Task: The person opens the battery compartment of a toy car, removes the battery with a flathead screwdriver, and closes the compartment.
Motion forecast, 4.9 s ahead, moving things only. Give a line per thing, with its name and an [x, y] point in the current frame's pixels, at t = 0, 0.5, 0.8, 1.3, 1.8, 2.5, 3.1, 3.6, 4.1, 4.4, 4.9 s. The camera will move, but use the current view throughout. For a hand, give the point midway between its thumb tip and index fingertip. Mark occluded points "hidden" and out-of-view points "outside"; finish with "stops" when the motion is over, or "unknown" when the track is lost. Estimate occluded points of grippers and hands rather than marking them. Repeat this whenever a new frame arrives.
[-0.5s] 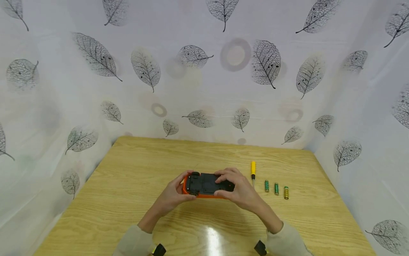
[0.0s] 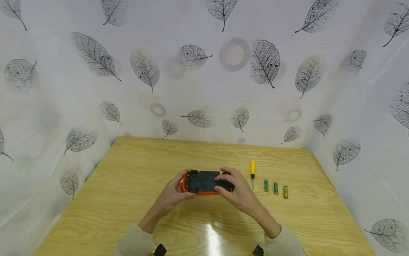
right hand: [215, 186] [215, 186] [215, 187] [216, 187] [216, 187] [229, 180] [232, 185] stops

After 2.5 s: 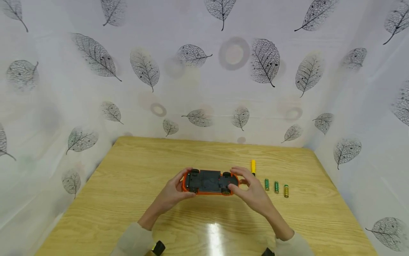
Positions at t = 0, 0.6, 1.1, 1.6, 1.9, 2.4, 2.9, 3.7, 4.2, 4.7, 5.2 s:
left hand: [193, 181] [192, 181] [193, 183] [194, 183] [194, 182] [194, 178] [186, 165] [191, 172] [192, 173] stops
right hand: [229, 179] [232, 184] [230, 186] [231, 188] [230, 186] [230, 185] [230, 184] [230, 185] [231, 185] [234, 179] [231, 180]

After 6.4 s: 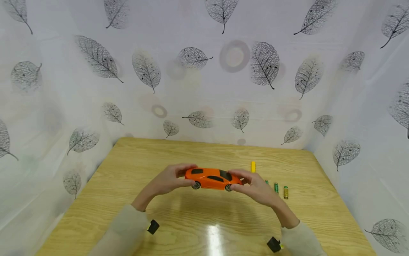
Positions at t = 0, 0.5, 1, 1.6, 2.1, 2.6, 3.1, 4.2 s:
orange toy car: [213, 178] [214, 176] [214, 174] [214, 175] [213, 178] [213, 181] [211, 183] [210, 187]
left hand: [195, 175] [196, 173] [197, 173] [197, 175] [197, 177] [198, 179] [196, 181] [197, 184]
right hand: [230, 179] [230, 178] [230, 176] [229, 178] [228, 181] [227, 184] [224, 186] [224, 189]

